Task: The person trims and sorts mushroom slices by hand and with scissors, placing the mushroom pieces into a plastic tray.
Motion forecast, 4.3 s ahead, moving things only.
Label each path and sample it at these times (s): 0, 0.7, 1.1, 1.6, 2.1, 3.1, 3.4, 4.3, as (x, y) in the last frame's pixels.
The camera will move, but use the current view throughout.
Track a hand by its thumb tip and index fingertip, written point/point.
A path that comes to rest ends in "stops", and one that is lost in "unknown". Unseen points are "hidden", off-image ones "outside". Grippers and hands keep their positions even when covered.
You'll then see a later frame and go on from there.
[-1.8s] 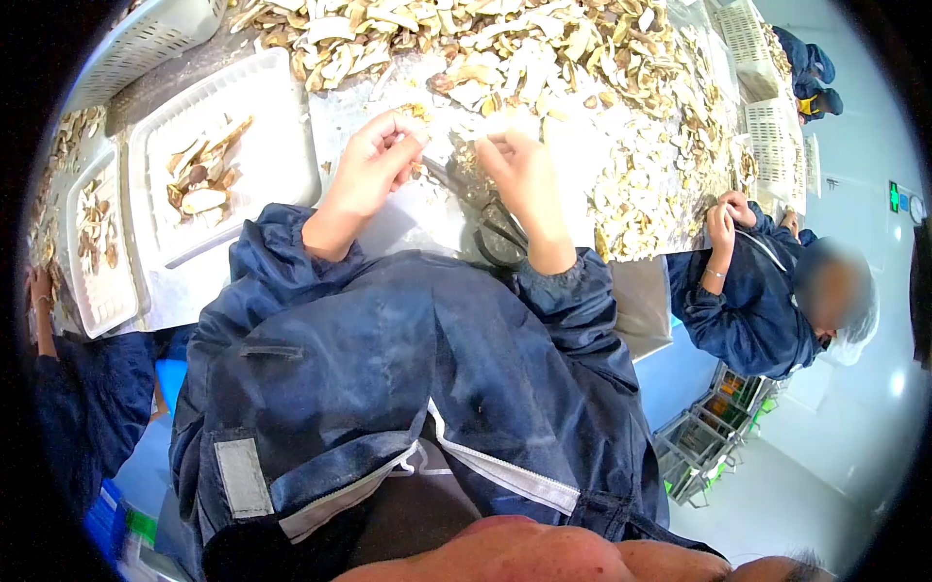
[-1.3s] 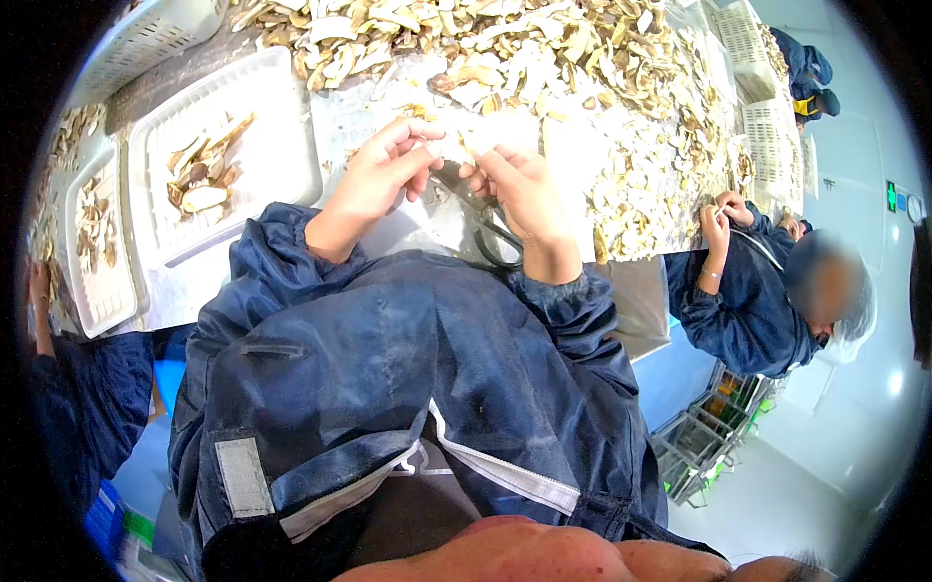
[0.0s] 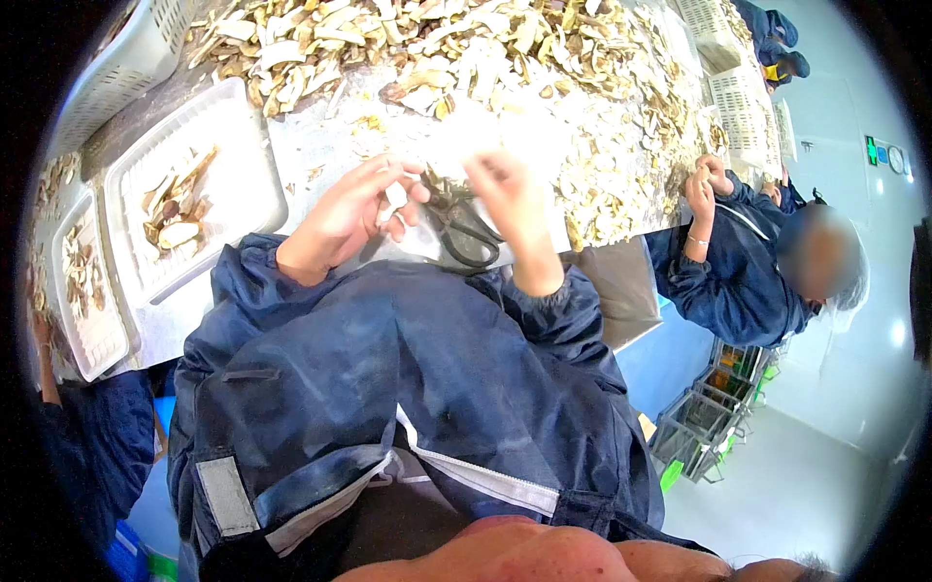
black-handled scissors: (447, 217) (447, 217) (447, 217) (447, 217) (449, 215) (452, 210) (470, 207) (457, 221)
bunch of pale mushroom slices: (395, 195) (383, 198) (391, 193) (380, 190) (382, 192) (367, 193) (377, 192) hidden
left hand: (393, 162)/(421, 168) (387, 157)/(406, 180) (381, 147)/(419, 156) (377, 157)/(394, 173) (395, 157)/(415, 156) (371, 154)/(384, 162) (387, 163)/(394, 171) (402, 188)/(394, 203)
right hand: (464, 164)/(467, 166) (519, 110)/(529, 99) (449, 150)/(452, 149) (482, 101)/(504, 102) (431, 166)/(438, 160) (466, 252)/(466, 203) (459, 248)/(472, 204) (464, 248)/(459, 219)

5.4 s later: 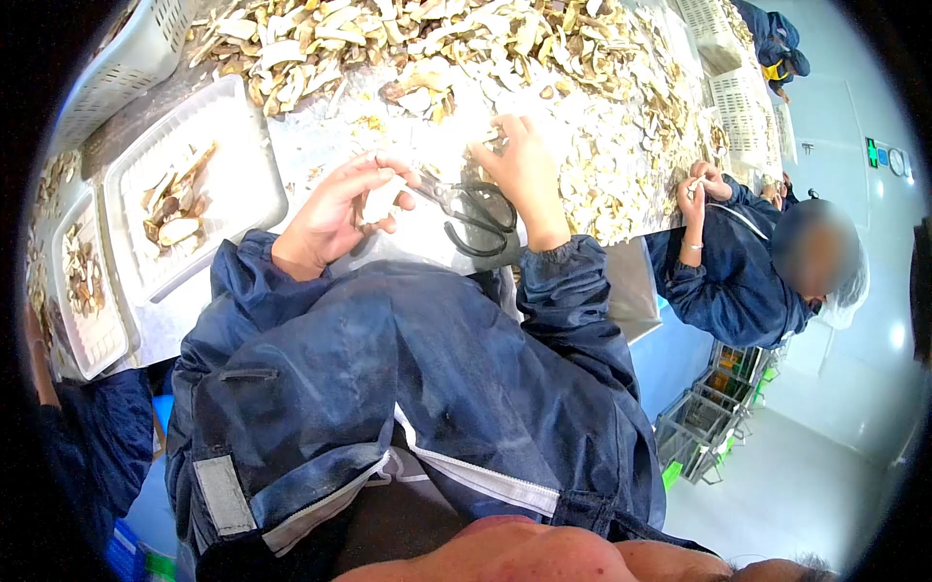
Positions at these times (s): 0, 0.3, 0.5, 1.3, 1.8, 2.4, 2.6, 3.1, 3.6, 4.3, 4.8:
left hand: (387, 170)/(404, 167) (381, 159)/(400, 168) (379, 146)/(416, 157) (374, 152)/(407, 168) (368, 143)/(411, 154) (364, 148)/(404, 156) (365, 143)/(409, 150) (370, 155)/(399, 166) stops
right hand: (479, 145)/(498, 126) (484, 134)/(496, 135) (444, 143)/(445, 147) (498, 102)/(509, 106) (449, 132)/(448, 128) (515, 114)/(519, 117) (476, 144)/(468, 147) (548, 112)/(556, 111) (503, 96)/(506, 98) (502, 134)/(494, 122) (561, 90)/(570, 79)

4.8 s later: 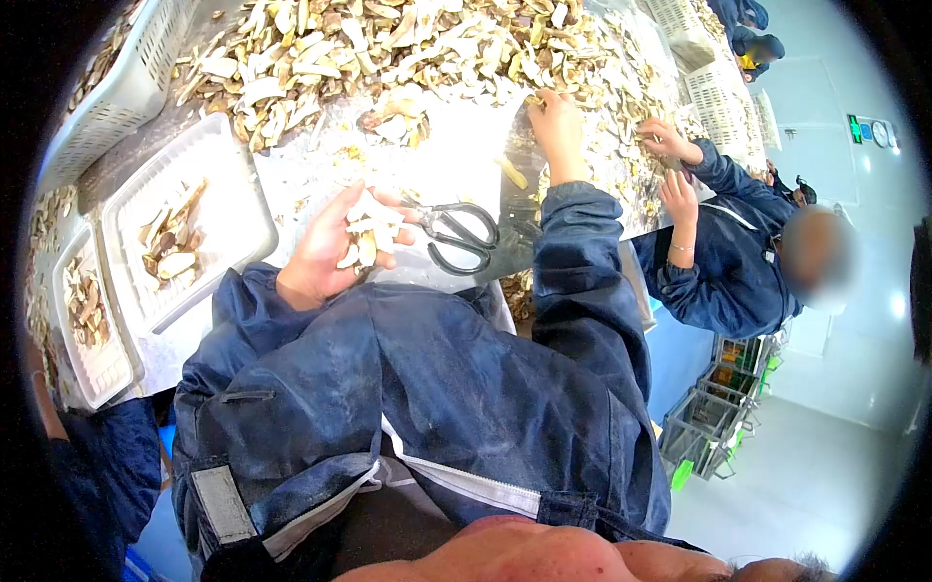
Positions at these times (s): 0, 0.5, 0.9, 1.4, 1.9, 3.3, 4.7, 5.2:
left hand: (354, 180)/(393, 199) (349, 174)/(393, 190) (357, 184)/(386, 186) (368, 194)/(380, 186) (364, 192)/(373, 191) (222, 183)/(220, 157) (350, 184)/(364, 183) (355, 187)/(369, 182)
right hand: (532, 104)/(541, 93) (506, 128)/(493, 124) (401, 179)/(384, 177) (385, 202)/(392, 203) (376, 196)/(385, 194) (452, 137)/(455, 141) (434, 180)/(444, 160) (421, 158)/(432, 146)

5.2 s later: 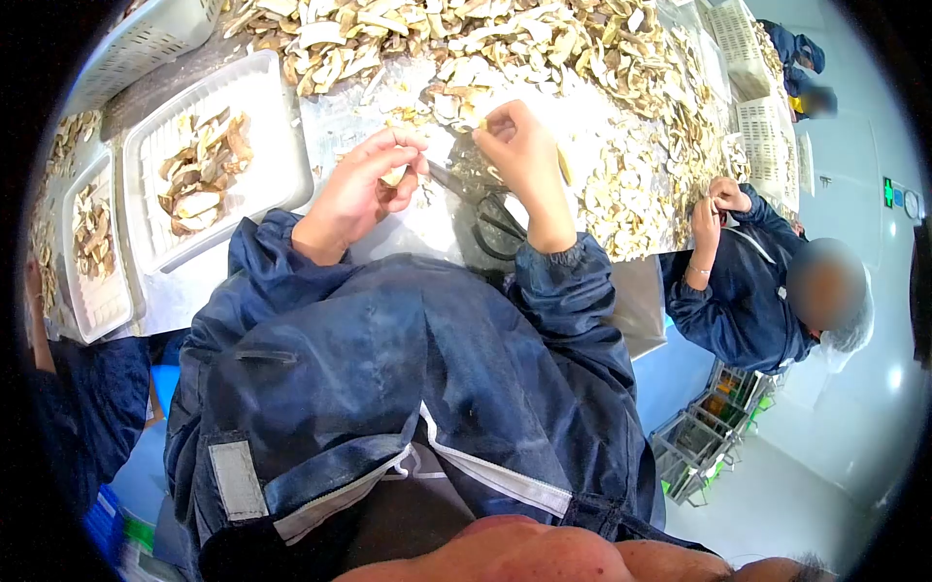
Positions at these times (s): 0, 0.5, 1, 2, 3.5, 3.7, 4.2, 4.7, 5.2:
left hand: (409, 151)/(424, 147) (423, 153)/(427, 153) (424, 155)/(424, 157) (394, 135)/(416, 135) (424, 159)/(430, 152) (389, 122)/(430, 141) (383, 126)/(425, 137) (386, 137)/(420, 146) (383, 137)/(417, 140)
right hand: (480, 134)/(493, 123) (424, 176)/(436, 164) (439, 168)/(438, 164) (471, 134)/(460, 131) (492, 129)/(503, 117) (452, 119)/(466, 103) (489, 118)/(483, 115) (470, 118)/(479, 113) (468, 138)/(473, 131)

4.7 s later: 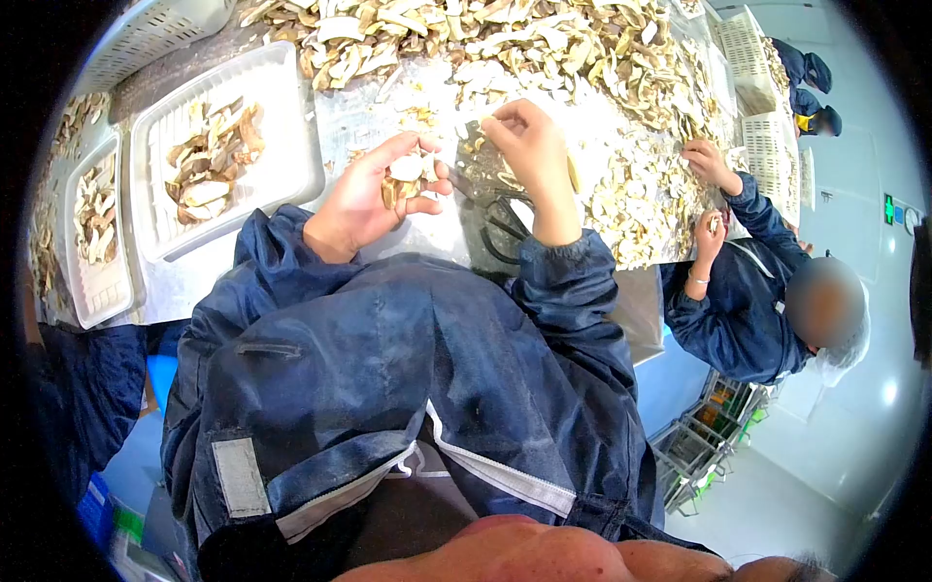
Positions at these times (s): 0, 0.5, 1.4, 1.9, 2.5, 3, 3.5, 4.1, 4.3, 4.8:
long thin mushroom slice: hidden hidden hidden hidden hidden hidden hidden (497, 117) (487, 125) (435, 149)
left hand: (403, 136)/(436, 147) (399, 135)/(433, 141) (406, 131)/(445, 134) (409, 137)/(447, 146) (420, 144)/(448, 146) (422, 150)/(441, 155) (416, 148)/(438, 150) (418, 149)/(441, 153) (422, 146)/(445, 148) (432, 155)/(443, 148)
right hand: (485, 122)/(494, 117) (482, 142)/(487, 135) (527, 118)/(522, 108) (492, 130)/(502, 122) (482, 144)/(491, 129) (528, 133)/(532, 127) (526, 93)/(530, 71) (505, 124)/(511, 109) (503, 136)/(506, 124) (450, 158)/(455, 150)

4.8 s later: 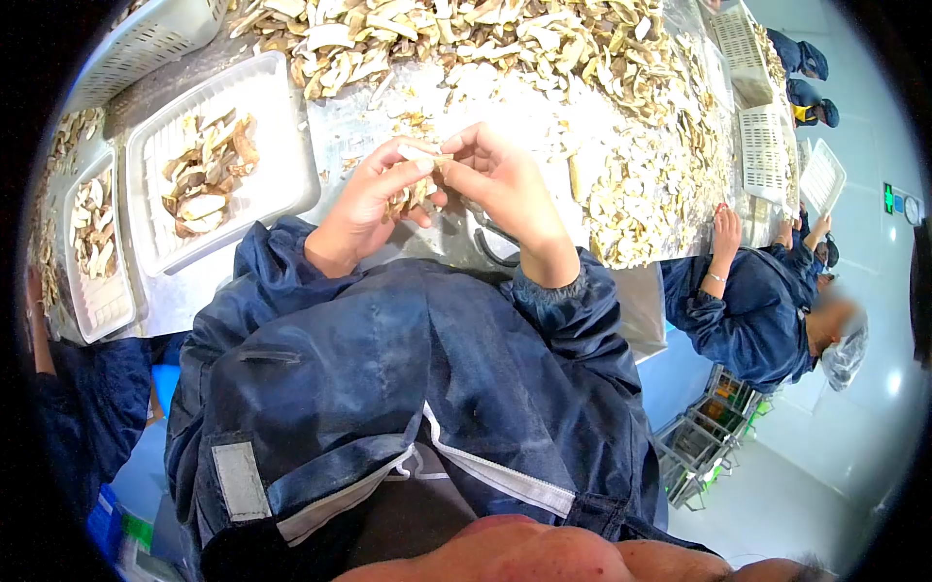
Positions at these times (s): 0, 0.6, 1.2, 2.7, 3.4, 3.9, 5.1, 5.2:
black-handled scissors: (478, 218) (478, 218) (478, 218) (478, 218) (475, 213) (468, 209) stops
small yellowish mushroom piece: hidden hidden hidden (188, 119) (324, 134) (393, 153) (413, 153) (418, 143)
left hand: (425, 162)/(436, 154) (434, 168)/(444, 162) (428, 164)/(435, 161) (196, 122)/(185, 118) (320, 143)/(326, 127) (387, 168)/(391, 159) (405, 152)/(421, 145) (409, 137)/(421, 135)
right hand: (443, 165)/(448, 156) (438, 167)/(451, 167) (461, 168)/(461, 163) (520, 180)/(519, 176) (500, 241)/(500, 196) (457, 262)/(476, 203) (473, 233)/(480, 193) (481, 228)/(484, 200)

